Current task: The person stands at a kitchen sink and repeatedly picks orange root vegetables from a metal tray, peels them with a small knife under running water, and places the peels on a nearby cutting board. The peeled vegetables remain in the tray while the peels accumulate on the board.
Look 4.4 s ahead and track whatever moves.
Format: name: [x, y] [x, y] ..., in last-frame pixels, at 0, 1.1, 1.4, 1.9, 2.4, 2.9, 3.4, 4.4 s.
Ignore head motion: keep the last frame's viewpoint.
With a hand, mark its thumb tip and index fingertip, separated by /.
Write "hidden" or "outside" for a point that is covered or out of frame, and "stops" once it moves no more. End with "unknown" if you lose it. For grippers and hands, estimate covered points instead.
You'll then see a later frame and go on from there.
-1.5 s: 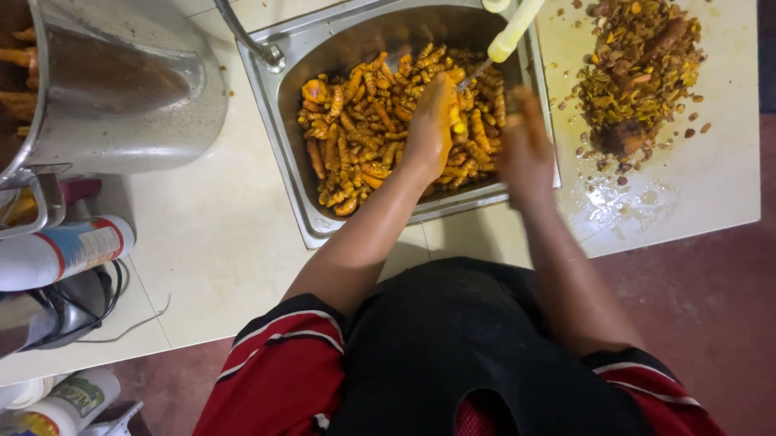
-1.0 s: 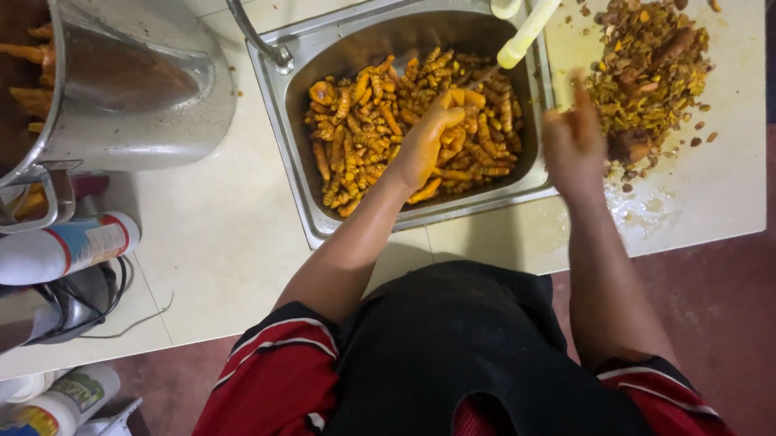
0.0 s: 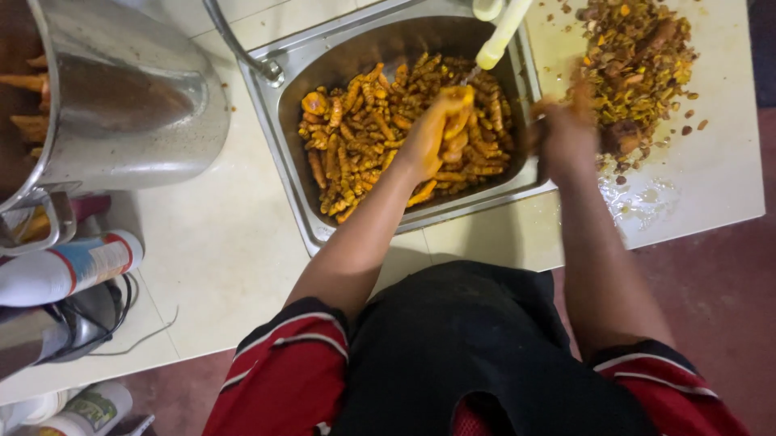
small paring knife: [546, 127] [488, 106] [576, 102] [484, 103] [478, 108] [542, 103] [559, 100] [581, 92]
handful of turmeric roots: [457, 111] [469, 110] [468, 99] [469, 103] [472, 96] [469, 100] [451, 72] hidden
left hand: [463, 99]/[471, 102] [464, 91]/[467, 109] [461, 74]/[488, 87] [465, 82]/[475, 95] [464, 86]/[476, 80] [472, 76]/[477, 98] [449, 75]/[455, 83] [458, 108]/[428, 110]
right hand: [550, 102]/[575, 60] [492, 117]/[492, 86] [578, 91]/[611, 42] [491, 117]/[492, 79] [491, 124]/[493, 84] [543, 94]/[544, 66] [568, 94]/[597, 67] [574, 98]/[600, 72]

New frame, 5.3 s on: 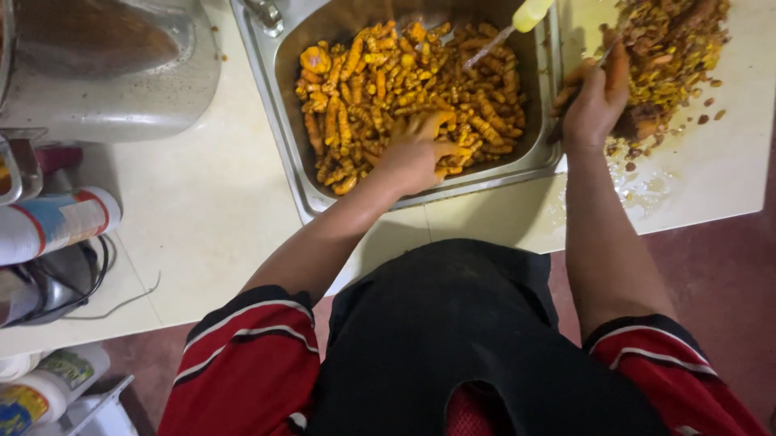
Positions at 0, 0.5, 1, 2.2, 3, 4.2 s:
small paring knife: [600, 63] [596, 68] [576, 61] [488, 85] [564, 71] [623, 55]
handful of turmeric roots: [444, 136] [451, 131] [500, 46] [471, 77] [488, 61] [495, 55]
left hand: [442, 177]/[463, 156] [459, 160]/[457, 150] [511, 9]/[522, 22] [474, 70]/[484, 66] [490, 54]/[496, 41] [502, 21]/[509, 21]
right hand: [591, 69]/[618, 39] [588, 72]/[605, 38] [572, 70]/[584, 40] [490, 100]/[500, 51] [561, 72]/[597, 22] [620, 57]/[670, 18]

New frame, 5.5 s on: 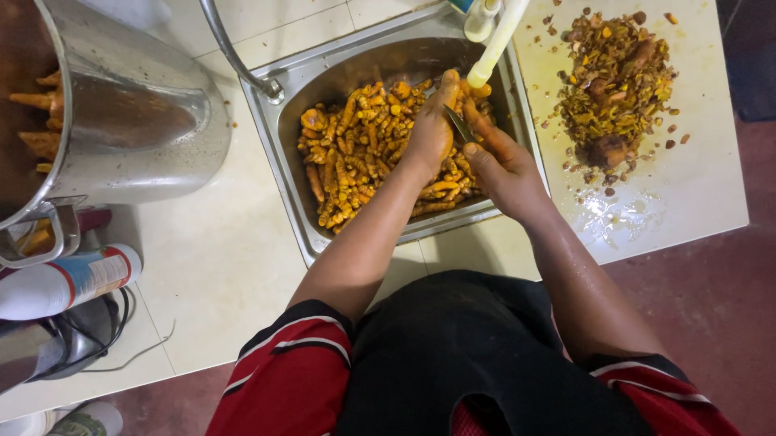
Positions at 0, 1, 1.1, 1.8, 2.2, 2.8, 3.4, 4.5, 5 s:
small paring knife: [463, 130] [480, 123] [467, 124] [555, 81] [459, 121] [462, 122] [566, 111] [476, 134] [495, 111]
left hand: [447, 75]/[483, 90] [461, 80]/[478, 84] [458, 79]/[476, 90] [443, 71]/[460, 104] [451, 60]/[464, 86] [451, 76]/[468, 92] [475, 88]/[484, 88] [149, 130]/[75, 86] [417, 84]/[415, 75]
right hand: [469, 148]/[472, 115] [493, 137]/[497, 95] [473, 141]/[476, 98] [548, 98]/[562, 71] [466, 138]/[470, 98] [472, 141]/[468, 110] [570, 111]/[604, 81] [469, 153]/[489, 147] [473, 124]/[486, 121]

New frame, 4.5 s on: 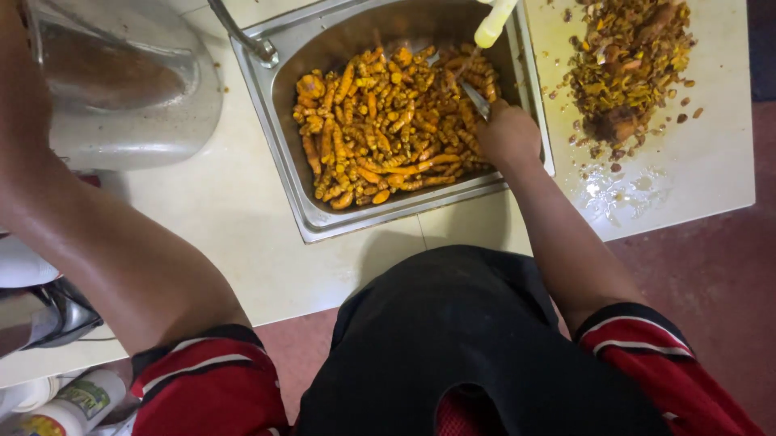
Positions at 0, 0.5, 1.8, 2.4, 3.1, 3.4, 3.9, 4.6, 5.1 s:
small paring knife: [480, 105] [502, 79] [489, 86] [550, 77] [487, 84] [575, 63] [483, 81] [515, 88] [567, 71]
left hand: [132, 91]/[48, 39] [420, 46]/[418, 35] [498, 77]/[497, 71] [479, 65]/[493, 56] [459, 80]/[476, 70] [461, 69]/[481, 52] [461, 42]/[497, 56] [467, 50]/[491, 62] [463, 51]/[478, 66]
right hand: [472, 126]/[494, 119] [478, 93]/[492, 91] [497, 85]/[493, 63] [548, 71]/[577, 22] [497, 97]/[495, 64] [566, 73]/[589, 16] [491, 95]/[519, 40] [520, 82]/[518, 50] [582, 52]/[614, 25]

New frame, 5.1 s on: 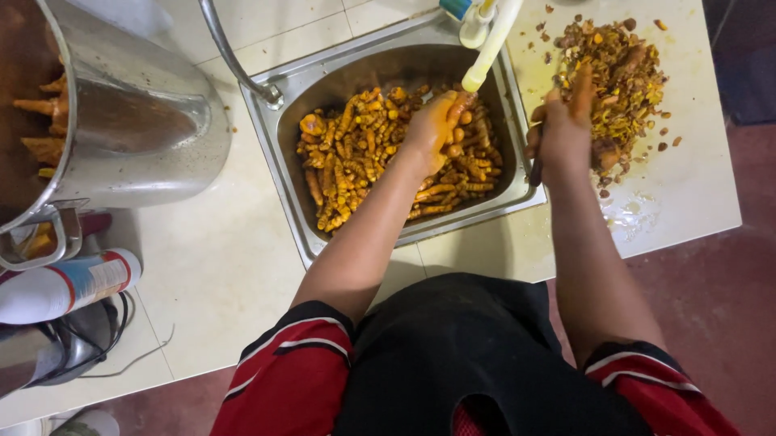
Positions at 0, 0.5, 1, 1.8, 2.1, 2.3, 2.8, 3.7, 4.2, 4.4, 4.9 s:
small paring knife: [549, 107] [476, 112] [568, 95] [557, 80] [514, 110] [461, 122] [465, 127] [466, 116] [529, 91] [573, 85] [515, 117]
handful of turmeric roots: [458, 117] [460, 115] [477, 108] [457, 109] [456, 117] [449, 123] [448, 129] [451, 116] [452, 115] [454, 111] [466, 116]
left hand: [454, 90]/[468, 104] [462, 91]/[474, 98] [494, 87]/[492, 96] [449, 73]/[462, 110] [459, 90]/[470, 96] [464, 92]/[468, 97] [464, 95]/[462, 118] [454, 87]/[471, 97] [446, 90]/[462, 102] [461, 91]/[468, 90] [472, 85]/[484, 92]
right hand: [562, 90]/[589, 67] [481, 125]/[488, 81] [568, 93]/[581, 56] [529, 100]/[591, 57] [512, 109]/[519, 67] [471, 134]/[480, 87] [471, 142]/[471, 94] [477, 128]/[492, 73] [527, 104]/[548, 64] [572, 98]/[607, 63] [520, 121]/[532, 92]

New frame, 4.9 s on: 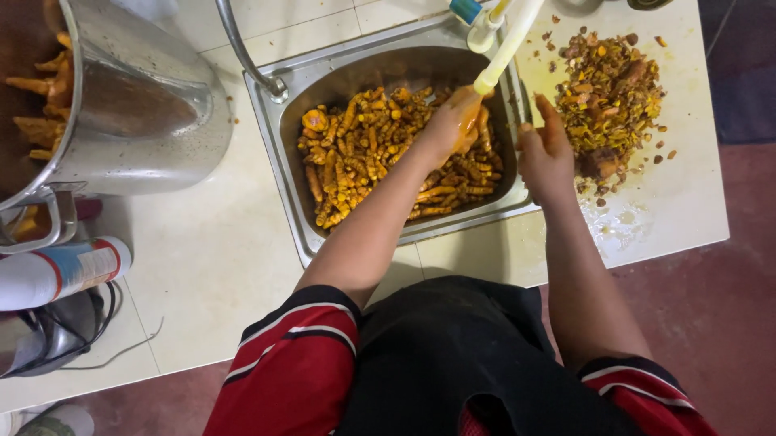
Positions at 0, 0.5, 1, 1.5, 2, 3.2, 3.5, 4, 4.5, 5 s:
small paring knife: [523, 121] [470, 126] [520, 124] [558, 128] [559, 122] [536, 144] [543, 143] [538, 133] [460, 133] [533, 110]
handful of turmeric roots: [472, 119] [458, 126] [459, 128] [474, 106] [454, 103] hidden hidden hidden hidden hidden
handful of turmeric roots: hidden hidden hidden hidden hidden hidden [477, 125] [459, 126] [442, 138] [428, 108]
left hand: [480, 88]/[491, 96] [468, 111]/[462, 121] [466, 109]/[483, 114] [491, 87]/[494, 92] [475, 113]/[481, 95] [487, 145]/[485, 135] [486, 151]/[489, 148] [466, 104]/[475, 96] [463, 128]/[463, 116] [434, 104]/[444, 101]
right hand: [528, 126]/[540, 98] [475, 141]/[481, 92] [522, 121]/[520, 86] [563, 128]/[586, 99] [563, 126]/[553, 118] [537, 138]/[534, 125] [539, 136]/[544, 120] [538, 131]/[551, 114] [465, 146]/[469, 106] [528, 90]/[527, 91]

